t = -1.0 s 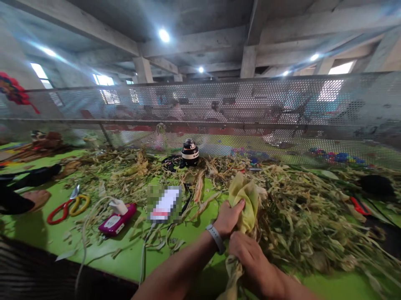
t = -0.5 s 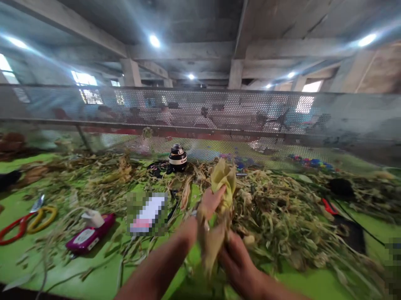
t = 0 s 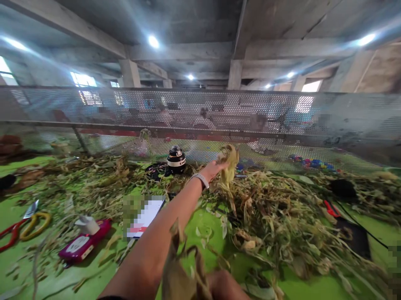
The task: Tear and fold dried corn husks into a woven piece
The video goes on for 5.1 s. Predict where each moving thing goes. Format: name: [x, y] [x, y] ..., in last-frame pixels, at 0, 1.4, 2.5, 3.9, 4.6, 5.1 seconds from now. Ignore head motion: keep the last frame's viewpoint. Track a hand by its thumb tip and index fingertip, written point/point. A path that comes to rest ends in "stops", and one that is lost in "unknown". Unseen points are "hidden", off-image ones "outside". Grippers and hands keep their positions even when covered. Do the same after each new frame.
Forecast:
pale green corn husk cluster on stalk: [228, 165] [217, 173] stops
yellow-green corn husk leaf: hidden [219, 241] [207, 217] [214, 216] [213, 218] [214, 219]
left hand: [230, 160]/[224, 160] [220, 237]/[219, 232] [197, 199]/[212, 204] [212, 224]/[213, 221] [213, 228]/[216, 224] [206, 217]/[208, 218]

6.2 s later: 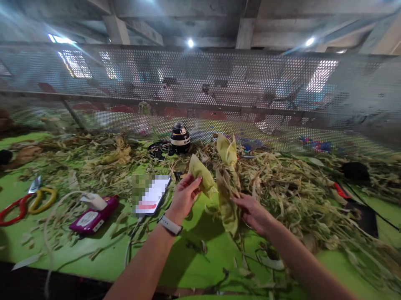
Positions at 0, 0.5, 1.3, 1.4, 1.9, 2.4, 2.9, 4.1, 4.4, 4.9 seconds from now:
yellow-green corn husk leaf: [222, 198] [224, 203] [226, 205] [226, 206] [226, 204] [225, 203] [226, 201] [228, 205] stops
left hand: [203, 180]/[201, 173] [225, 197]/[222, 197] [224, 198]/[221, 198] [221, 196]/[219, 198] [227, 205]/[223, 208] [226, 204]/[224, 206] [226, 206]/[225, 201] [229, 210]/[227, 210] [226, 211]/[226, 212] [226, 212]/[228, 213]
right hand: [232, 198]/[232, 195] [227, 201]/[227, 206] [232, 199]/[232, 203] [232, 199]/[233, 203] [231, 199]/[233, 203] [227, 205]/[229, 206] [228, 206]/[227, 206] [228, 211]/[224, 209] [230, 211]/[228, 214] [230, 211]/[227, 214]

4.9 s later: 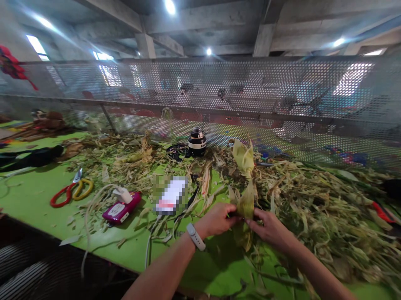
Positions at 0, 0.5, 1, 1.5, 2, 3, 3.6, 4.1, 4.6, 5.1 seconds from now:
yellow-green corn husk leaf: [245, 214] [243, 214] [243, 213] [243, 216] [242, 214] [243, 217] [242, 223] [239, 210] [240, 215] [241, 216]
left hand: [242, 220]/[244, 221] [240, 222]/[239, 225] [243, 223]/[244, 225] [245, 230]/[244, 232] [239, 229]/[236, 235] [237, 202]/[234, 206] [170, 171]/[167, 172] [240, 205]/[238, 198] [238, 204]/[233, 201] [241, 209]/[234, 208]
right hand: [247, 220]/[243, 223] [248, 221]/[249, 226] [246, 222]/[246, 226] [247, 230]/[245, 233] [247, 230]/[249, 236] [257, 202]/[256, 207] [304, 185]/[310, 201] [240, 217]/[242, 219] [240, 213]/[245, 220] [242, 212]/[244, 219]

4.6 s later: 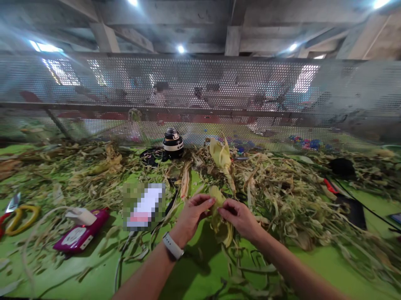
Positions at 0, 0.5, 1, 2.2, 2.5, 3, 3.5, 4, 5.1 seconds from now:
left hand: [215, 202]/[211, 200] [218, 206]/[213, 206] [220, 208]/[218, 211] [222, 217]/[219, 222] [221, 218]/[218, 223] [221, 219]/[219, 224] [218, 219]/[216, 223] [217, 220]/[216, 225] [188, 187]/[185, 191]
right hand: [218, 210]/[224, 216] [220, 209]/[223, 214] [221, 211]/[223, 218] [224, 217]/[229, 222] [224, 219]/[231, 223] [224, 219]/[229, 225] [225, 219]/[231, 224] [225, 222]/[229, 227] [245, 218]/[243, 225]

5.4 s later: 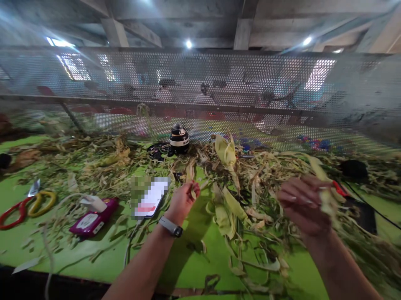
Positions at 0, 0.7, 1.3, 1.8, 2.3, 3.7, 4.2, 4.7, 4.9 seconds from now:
yellow-green corn husk leaf: [227, 212] [225, 206] [224, 205] [223, 206] [223, 206] [221, 203] [222, 209] [221, 203] [220, 201]
right hand: [316, 183]/[289, 195] [231, 198]/[237, 201] [230, 201]/[231, 202] [226, 207]/[230, 212] [227, 213]/[230, 218] [223, 229]/[222, 236] unknown

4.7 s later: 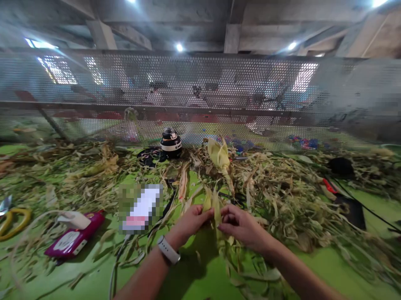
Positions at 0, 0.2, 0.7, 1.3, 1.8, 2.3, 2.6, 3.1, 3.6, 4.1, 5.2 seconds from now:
yellow-green corn husk leaf: [215, 210] [214, 208] [215, 208] [210, 205] [220, 211] [215, 209] [213, 205] [210, 204] [211, 201] [216, 204] [224, 209]
left hand: [218, 209]/[207, 222] [218, 207]/[210, 221] [224, 216]/[219, 220] [217, 203]/[214, 210] [216, 203]/[221, 201] [208, 194]/[224, 205] [219, 208]/[223, 205] [215, 203]/[218, 210] [217, 206]/[221, 215] [221, 210]/[226, 205] [227, 215]/[229, 219]
right hand: [239, 249]/[238, 229] [215, 220]/[219, 210] [220, 221]/[221, 208] [217, 215]/[224, 222] [229, 208]/[228, 209] [218, 212]/[217, 220] [220, 212]/[218, 212] [217, 215]/[217, 212] [214, 220]/[214, 215] [217, 218]/[217, 217] [223, 211]/[222, 210]

